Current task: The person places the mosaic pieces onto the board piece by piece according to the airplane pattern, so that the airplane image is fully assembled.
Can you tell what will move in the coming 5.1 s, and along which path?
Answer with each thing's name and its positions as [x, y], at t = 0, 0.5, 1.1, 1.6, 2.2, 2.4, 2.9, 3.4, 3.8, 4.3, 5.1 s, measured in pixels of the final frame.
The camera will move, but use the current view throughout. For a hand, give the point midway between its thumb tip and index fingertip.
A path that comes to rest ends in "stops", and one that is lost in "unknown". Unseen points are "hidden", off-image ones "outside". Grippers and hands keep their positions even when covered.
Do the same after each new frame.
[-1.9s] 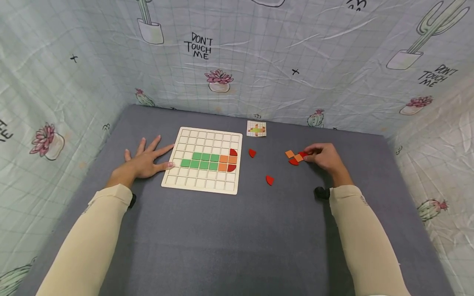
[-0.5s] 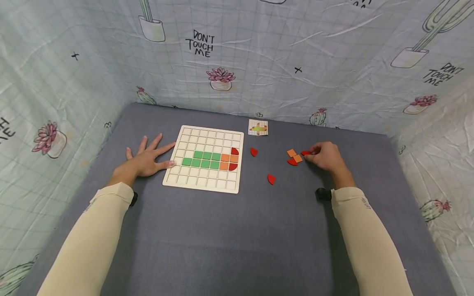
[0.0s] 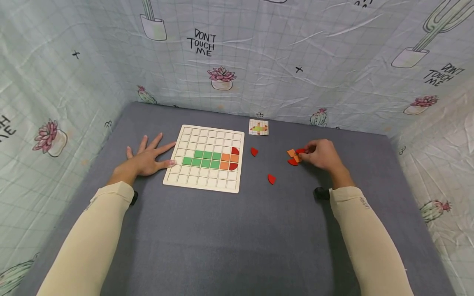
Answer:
red quarter-circle mosaic piece: [300, 151] [288, 150] [275, 150] [262, 152] [250, 153] [246, 153] [235, 153] [224, 153] [216, 152] [207, 153] [198, 152]
right hand: [302, 153] [289, 153] [274, 153] [263, 155] [250, 155] [246, 156] [235, 156] [224, 157] [216, 156] [206, 156] [197, 155]

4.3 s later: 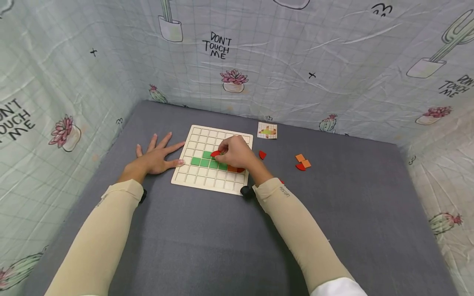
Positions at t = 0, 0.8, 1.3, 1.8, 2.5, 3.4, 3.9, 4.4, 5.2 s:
red quarter-circle mosaic piece: [216, 154] [207, 152] [203, 151] [200, 152] stops
right hand: [215, 157] [206, 156] [201, 153] [199, 154] [197, 155] [197, 154] [209, 152] [240, 153] [278, 182]

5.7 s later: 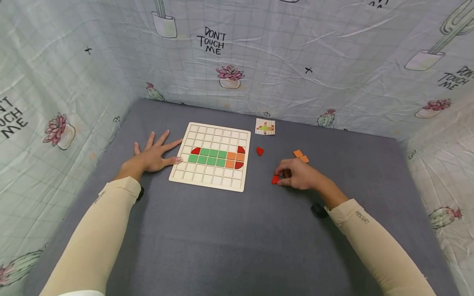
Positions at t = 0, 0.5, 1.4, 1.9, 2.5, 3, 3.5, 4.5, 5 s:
red quarter-circle mosaic piece: [276, 179] [272, 178] [251, 172] [239, 169] [225, 166] [214, 163] [204, 162] [191, 158] [187, 157]
right hand: [275, 182] [272, 182] [251, 175] [239, 172] [226, 168] [214, 165] [204, 164] [191, 160] [188, 159]

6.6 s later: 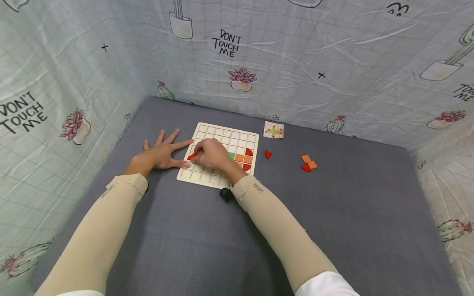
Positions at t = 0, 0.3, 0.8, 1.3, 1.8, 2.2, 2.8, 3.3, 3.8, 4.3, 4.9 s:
orange square mosaic piece: [313, 164] [313, 164] [313, 164] [313, 164] [313, 164] [313, 164] [313, 164] [312, 164] [307, 162] [298, 160] [287, 158]
right hand: [191, 158] [195, 155] [218, 150] [238, 147] [268, 147] [293, 151] [313, 164] [311, 167] [307, 165] [299, 163] [286, 162]

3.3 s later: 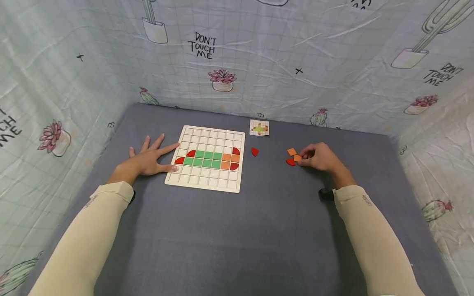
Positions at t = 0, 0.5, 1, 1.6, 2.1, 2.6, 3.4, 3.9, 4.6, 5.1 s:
orange square mosaic piece: [298, 158] [293, 156] [284, 155] [272, 154] [262, 153] [254, 152] [244, 151] [237, 151] [229, 152] [223, 151]
right hand: [298, 161] [294, 160] [285, 158] [273, 158] [262, 157] [254, 156] [244, 155] [238, 155] [229, 155] [223, 154]

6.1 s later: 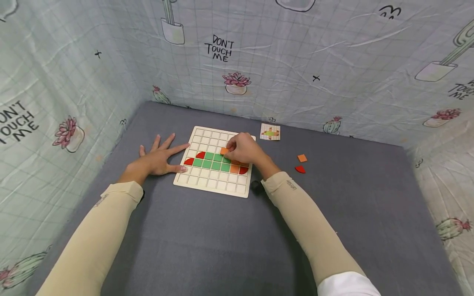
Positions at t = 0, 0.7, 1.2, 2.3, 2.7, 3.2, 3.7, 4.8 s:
right hand: [223, 154] [219, 153] [219, 153] [218, 153] [219, 151] [221, 147] [216, 149] [263, 155]

